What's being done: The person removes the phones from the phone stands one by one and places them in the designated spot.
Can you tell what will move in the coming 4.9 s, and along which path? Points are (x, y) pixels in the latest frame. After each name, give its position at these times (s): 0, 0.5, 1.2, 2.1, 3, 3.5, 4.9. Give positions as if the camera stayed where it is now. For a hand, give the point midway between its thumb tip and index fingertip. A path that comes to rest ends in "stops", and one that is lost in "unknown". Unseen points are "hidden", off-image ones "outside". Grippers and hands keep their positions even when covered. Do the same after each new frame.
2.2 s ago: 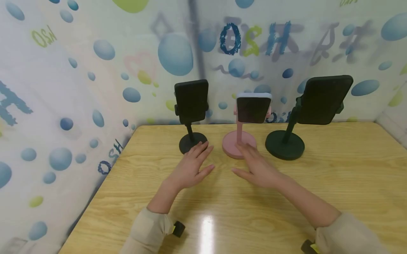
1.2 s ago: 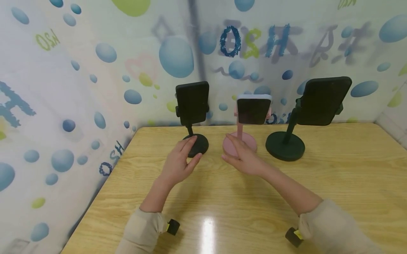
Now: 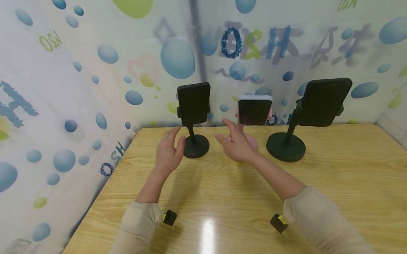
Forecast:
black smartphone: (194, 104) (194, 104) (194, 104) (194, 105) (197, 111) (198, 113) (203, 117)
black phone stand: (192, 135) (192, 135) (192, 135) (192, 135) (192, 135) (192, 136) (200, 147)
left hand: (179, 132) (175, 123) (174, 113) (180, 112) (182, 119) (182, 120) (187, 124)
right hand: (216, 126) (210, 121) (210, 110) (203, 107) (204, 112) (204, 114) (213, 122)

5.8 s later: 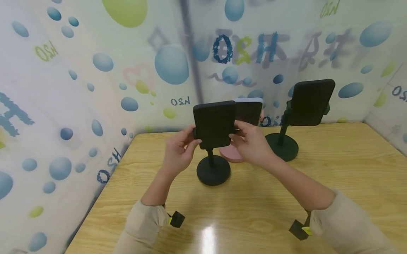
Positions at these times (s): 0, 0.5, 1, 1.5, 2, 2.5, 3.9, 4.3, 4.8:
black smartphone: (214, 125) (227, 127) (239, 130) (250, 132) (257, 134) (262, 138) (269, 142) stops
black phone stand: (211, 157) (221, 159) (231, 163) (241, 164) (245, 165) (245, 166) (246, 167) (247, 166) (246, 170)
left hand: (198, 133) (209, 135) (218, 139) (230, 140) (235, 143) (237, 146) (242, 149) (243, 147) (245, 141)
right hand: (224, 131) (239, 136) (249, 141) (259, 143) (266, 146) (268, 148) (271, 152) (272, 149) (259, 134)

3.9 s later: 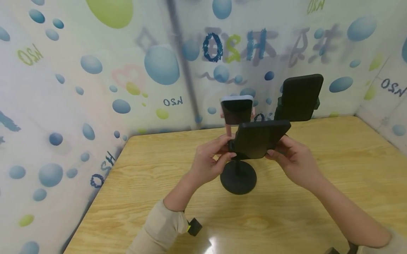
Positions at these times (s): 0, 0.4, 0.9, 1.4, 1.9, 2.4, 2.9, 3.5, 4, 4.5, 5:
black smartphone: (259, 140) (259, 139) (258, 139) (253, 137) (253, 137) (252, 139) (250, 141) (248, 145) (246, 147) (244, 148) (244, 150)
black phone stand: (238, 165) (238, 165) (236, 169) (234, 167) (235, 166) (235, 166) (233, 167) (231, 169) (231, 171) (231, 173) (231, 175)
left hand: (233, 147) (233, 145) (235, 140) (238, 144) (236, 149) (238, 148) (240, 143) (240, 146) (241, 145) (240, 140) (244, 139)
right hand: (262, 149) (263, 146) (245, 133) (234, 127) (238, 127) (238, 130) (236, 133) (232, 138) (231, 143) (228, 146) (227, 150)

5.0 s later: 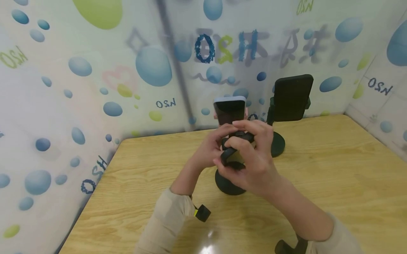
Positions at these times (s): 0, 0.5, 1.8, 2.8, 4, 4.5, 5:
black smartphone: (237, 152) (242, 157) (293, 179) (286, 184) (281, 187) stops
black phone stand: (225, 176) (223, 174) (217, 163) (177, 141) (175, 137) stops
left hand: (237, 140) (239, 138) (219, 141) (173, 117) (173, 112) stops
right hand: (220, 152) (225, 154) (270, 151) (263, 154) (260, 160) (257, 163) (258, 165)

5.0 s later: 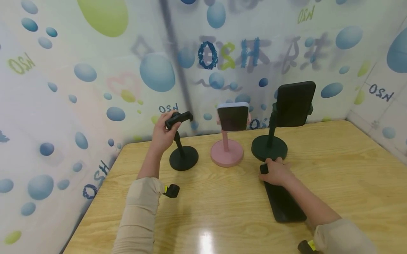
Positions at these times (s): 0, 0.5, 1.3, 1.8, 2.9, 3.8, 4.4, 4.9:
left hand: (176, 116) (176, 116) (176, 115) (169, 118) (198, 141) (212, 127) (215, 119) (219, 118)
right hand: (261, 170) (259, 171) (260, 172) (257, 171) (249, 155) (249, 132) (249, 126) (246, 120)

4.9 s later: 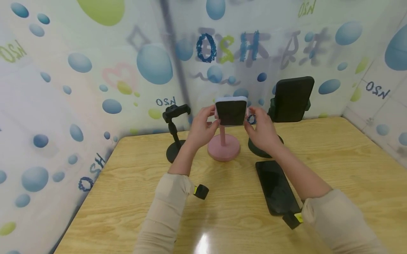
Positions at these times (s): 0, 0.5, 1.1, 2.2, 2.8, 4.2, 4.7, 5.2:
pink phone stand: (223, 135) (222, 136) (222, 136) (221, 141) (220, 150) (221, 164) stops
phone in light blue case: (231, 111) (231, 112) (230, 115) (227, 119) (228, 126) (238, 143) stops
left hand: (217, 113) (218, 114) (217, 115) (215, 121) (213, 128) (217, 146) stops
right hand: (244, 116) (239, 117) (241, 120) (239, 125) (240, 131) (249, 149) stops

